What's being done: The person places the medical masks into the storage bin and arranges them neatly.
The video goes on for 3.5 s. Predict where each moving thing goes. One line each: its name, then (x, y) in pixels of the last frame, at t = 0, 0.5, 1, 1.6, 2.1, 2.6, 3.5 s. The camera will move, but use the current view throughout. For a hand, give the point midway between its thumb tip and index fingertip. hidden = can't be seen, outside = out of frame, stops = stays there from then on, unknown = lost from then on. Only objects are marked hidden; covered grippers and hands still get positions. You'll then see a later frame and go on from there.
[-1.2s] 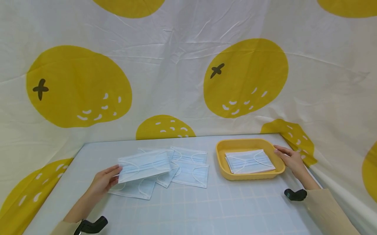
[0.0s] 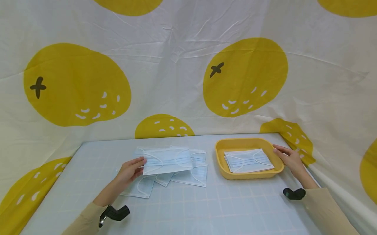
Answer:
light blue medical mask: (167, 161) (177, 160) (189, 158) (204, 158) (216, 157) (223, 156) (237, 153)
left hand: (143, 160) (152, 158) (165, 156) (181, 156) (193, 155) (200, 155) (214, 150)

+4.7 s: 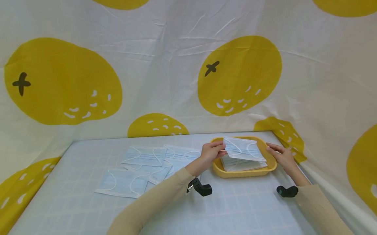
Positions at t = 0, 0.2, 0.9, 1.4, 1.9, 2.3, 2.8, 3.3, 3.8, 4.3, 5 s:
light blue medical mask: (243, 149) (244, 150) (248, 151) (248, 154) (247, 154) (246, 155) (245, 157) (245, 158) stops
left hand: (226, 145) (228, 145) (232, 146) (233, 149) (232, 149) (231, 150) (228, 154) (225, 157) (227, 154) (224, 157) (213, 164)

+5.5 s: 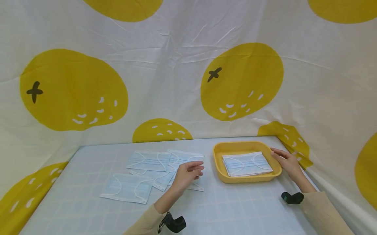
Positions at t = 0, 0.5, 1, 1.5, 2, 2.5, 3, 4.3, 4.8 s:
left hand: (202, 168) (186, 167) (169, 171) (154, 176) (137, 182) (121, 180) (109, 176) stops

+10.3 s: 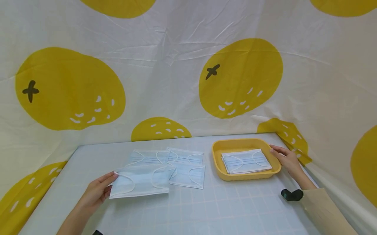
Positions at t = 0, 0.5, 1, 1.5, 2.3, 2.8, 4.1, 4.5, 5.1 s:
light blue medical mask: (141, 181) (150, 178) (161, 173) (176, 165) (197, 166) (209, 166) (225, 158) (233, 155) (240, 153)
left hand: (114, 176) (123, 170) (135, 165) (150, 157) (173, 157) (185, 156) (203, 149) (211, 148) (220, 146)

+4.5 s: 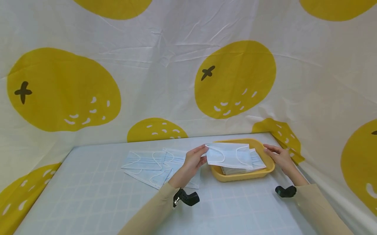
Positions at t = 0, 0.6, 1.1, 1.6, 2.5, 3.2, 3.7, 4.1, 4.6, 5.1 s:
light blue medical mask: (229, 155) (235, 153) (239, 152) (242, 152) (244, 155) (245, 158) (244, 160) stops
left hand: (207, 148) (216, 146) (222, 146) (226, 146) (228, 149) (229, 150) (226, 152) (225, 154) stops

